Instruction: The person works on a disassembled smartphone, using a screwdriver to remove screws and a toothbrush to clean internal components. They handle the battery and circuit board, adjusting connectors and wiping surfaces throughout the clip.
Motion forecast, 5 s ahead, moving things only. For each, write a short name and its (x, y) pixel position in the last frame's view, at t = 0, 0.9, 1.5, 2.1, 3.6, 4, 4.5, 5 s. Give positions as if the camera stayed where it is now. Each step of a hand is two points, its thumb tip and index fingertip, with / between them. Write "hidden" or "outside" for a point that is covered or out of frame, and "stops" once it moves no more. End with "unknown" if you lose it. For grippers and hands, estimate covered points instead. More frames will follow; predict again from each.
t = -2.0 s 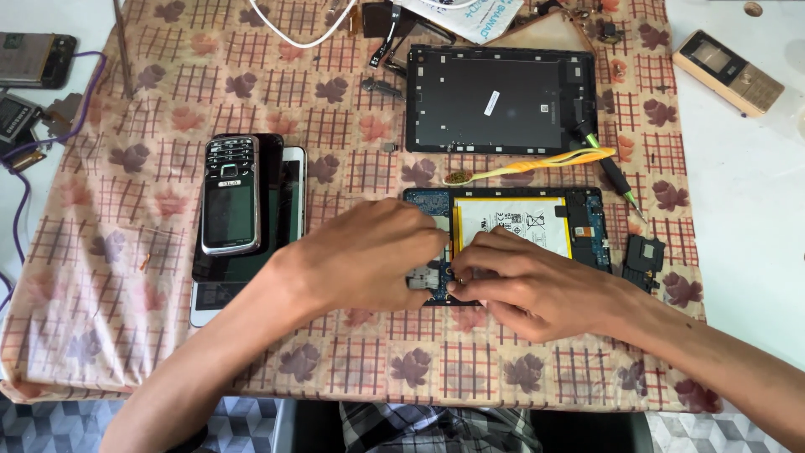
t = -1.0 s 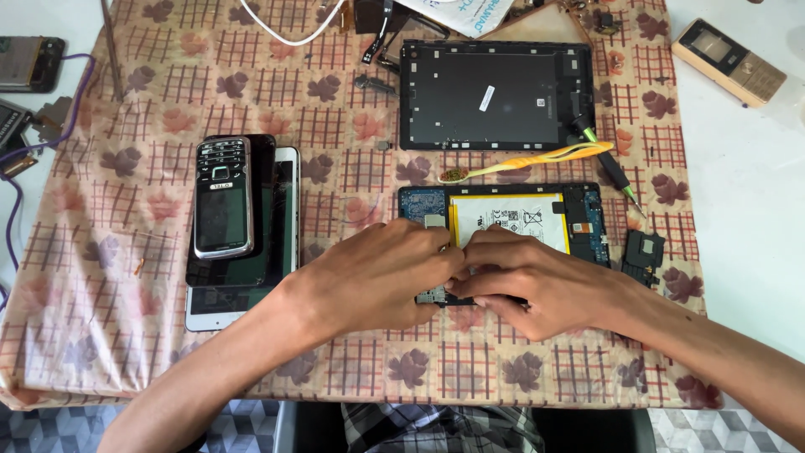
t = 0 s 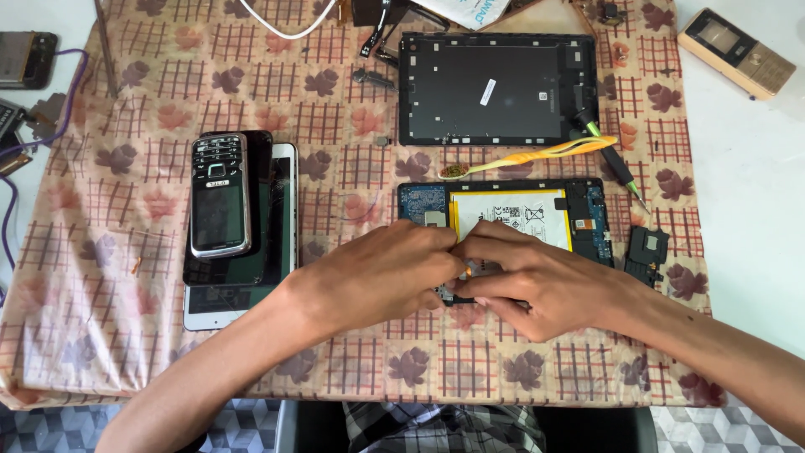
left hand: (426, 304)/(444, 283) (403, 269)/(425, 271) (394, 275)/(410, 279) (419, 300)/(412, 282) (420, 281)/(449, 233) (401, 287)/(448, 225) stops
right hand: (492, 302)/(459, 295) (487, 298)/(457, 286) (483, 294)/(454, 285) (481, 299)/(451, 283) (466, 314)/(462, 284) (461, 316)/(441, 293) (461, 327)/(446, 292) (459, 324)/(439, 285)

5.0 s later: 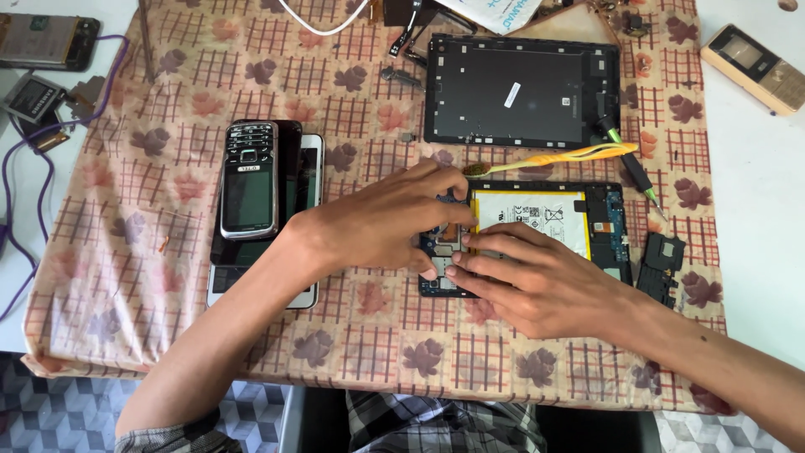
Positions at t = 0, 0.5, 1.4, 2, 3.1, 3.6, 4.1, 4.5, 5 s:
left hand: (422, 281)/(465, 224) (429, 282)/(465, 240) (436, 296)/(462, 231) (453, 289)/(460, 236) (432, 288)/(458, 234) (436, 282)/(468, 223) (435, 280)/(469, 211) (424, 273)/(453, 222) (424, 275)/(436, 244)
right hand: (475, 318)/(457, 279) (490, 286)/(477, 272) (494, 261)/(498, 252) (500, 263)/(500, 255) (484, 291)/(473, 272) (476, 313)/(479, 278) (478, 308)/(461, 271) stops

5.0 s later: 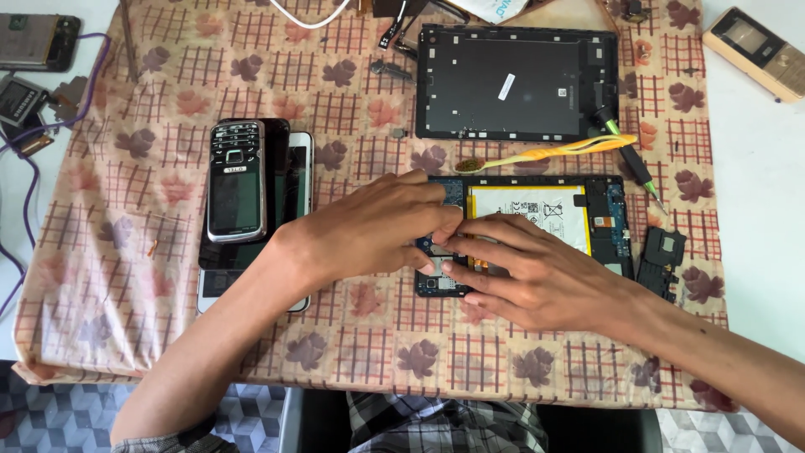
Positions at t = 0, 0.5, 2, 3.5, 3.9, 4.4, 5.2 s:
left hand: (421, 274)/(432, 243) (405, 290)/(436, 241) (406, 280)/(457, 228) (412, 286)/(451, 227) (423, 286)/(462, 233) (417, 283)/(458, 245) (437, 275)/(459, 241)
right hand: (475, 310)/(454, 273) (476, 311)/(452, 274) (473, 308)/(441, 294) (470, 308)/(464, 301) (470, 310)/(467, 301) (470, 308)/(466, 299) (507, 253)/(499, 248)

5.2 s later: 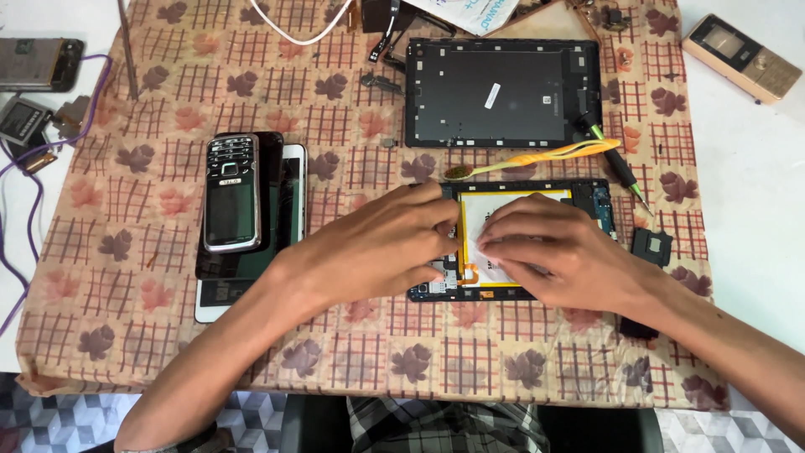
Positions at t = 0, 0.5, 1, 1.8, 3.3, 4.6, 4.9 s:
left hand: (429, 283)/(450, 249) (440, 287)/(437, 264) (416, 248)/(442, 253) (414, 301)/(465, 255) (372, 299)/(442, 189) (382, 302)/(447, 186) (383, 305)/(450, 188)
right hand: (497, 259)/(489, 254) (499, 259)/(489, 252) (488, 276)/(480, 272) (493, 281)/(475, 277) (479, 308)/(469, 301) (460, 317)/(436, 277) (456, 316)/(432, 281)

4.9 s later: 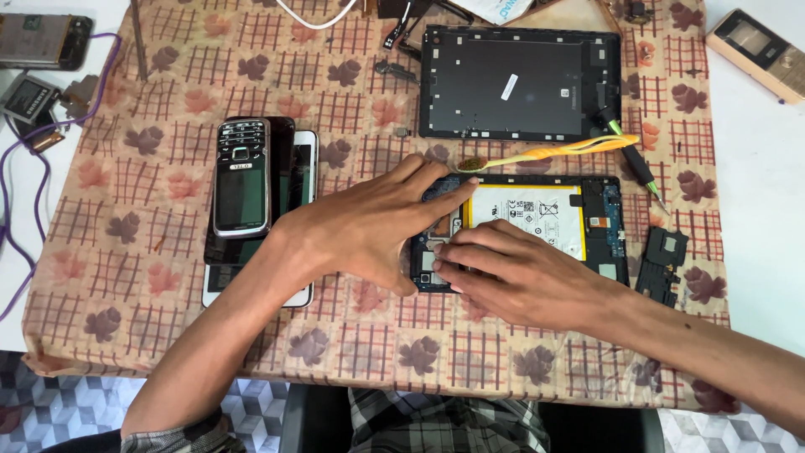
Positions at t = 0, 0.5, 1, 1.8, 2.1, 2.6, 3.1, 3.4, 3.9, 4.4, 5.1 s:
black and green screwdriver: (631, 154) (631, 154) (631, 154) (631, 154) (631, 154) (617, 158) (668, 24) (554, 42) (549, 48) (575, 46) (497, 151)
left hand: (393, 297)/(465, 182) (412, 309)/(461, 181) (424, 300)/(456, 174) (412, 304)/(466, 178) (402, 288)/(464, 178) (409, 290)/(470, 176) (408, 290)/(470, 178) (410, 294)/(467, 179) (409, 291)/(469, 180) (464, 252)/(464, 130) (443, 262)/(456, 143)
right hand: (466, 311)/(442, 275) (491, 277)/(479, 270) (487, 252)/(486, 247) (520, 95)/(501, 86) (630, 114)/(644, 94) (609, 166)/(602, 113) (669, 47)/outside (565, 49)/outside (558, 57)/outside (580, 58)/outside (511, 159)/(535, 108)

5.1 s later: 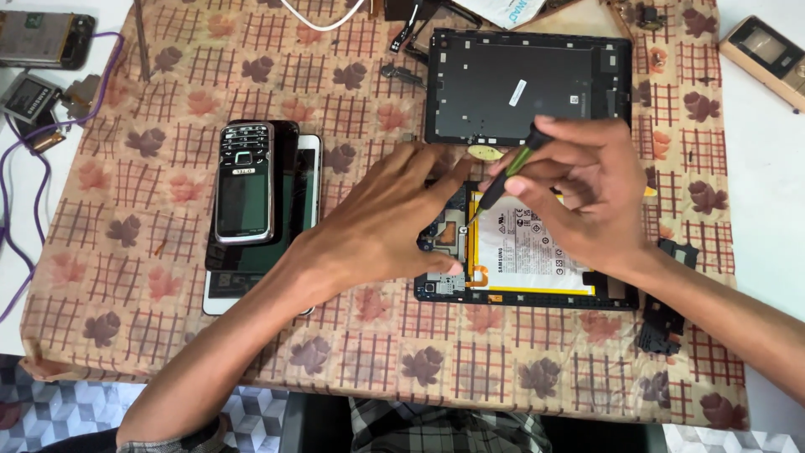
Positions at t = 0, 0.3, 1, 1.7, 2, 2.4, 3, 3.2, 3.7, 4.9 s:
black and green screwdriver: (507, 174) (507, 179) (566, 121) (572, 114) (586, 109) (581, 117) (573, 122) (574, 122) (574, 122) (563, 139)
left hand: (448, 277)/(463, 156) (456, 281)/(459, 163) (480, 204)/(479, 192) (483, 193)/(480, 185) (481, 195)/(482, 186) (478, 191)/(477, 185) (477, 195)/(478, 188) (476, 194)/(477, 188) (474, 195)/(473, 190) (463, 252)/(480, 176)
right hand: (518, 175)/(545, 125) (522, 179)/(551, 131) (574, 122)/(639, 75) (579, 117)/(647, 74) (591, 112)/(665, 69) (580, 122)/(657, 85) (573, 121)/(649, 92) (573, 123)/(649, 92) (573, 128)/(648, 88) (552, 149)/(634, 87)

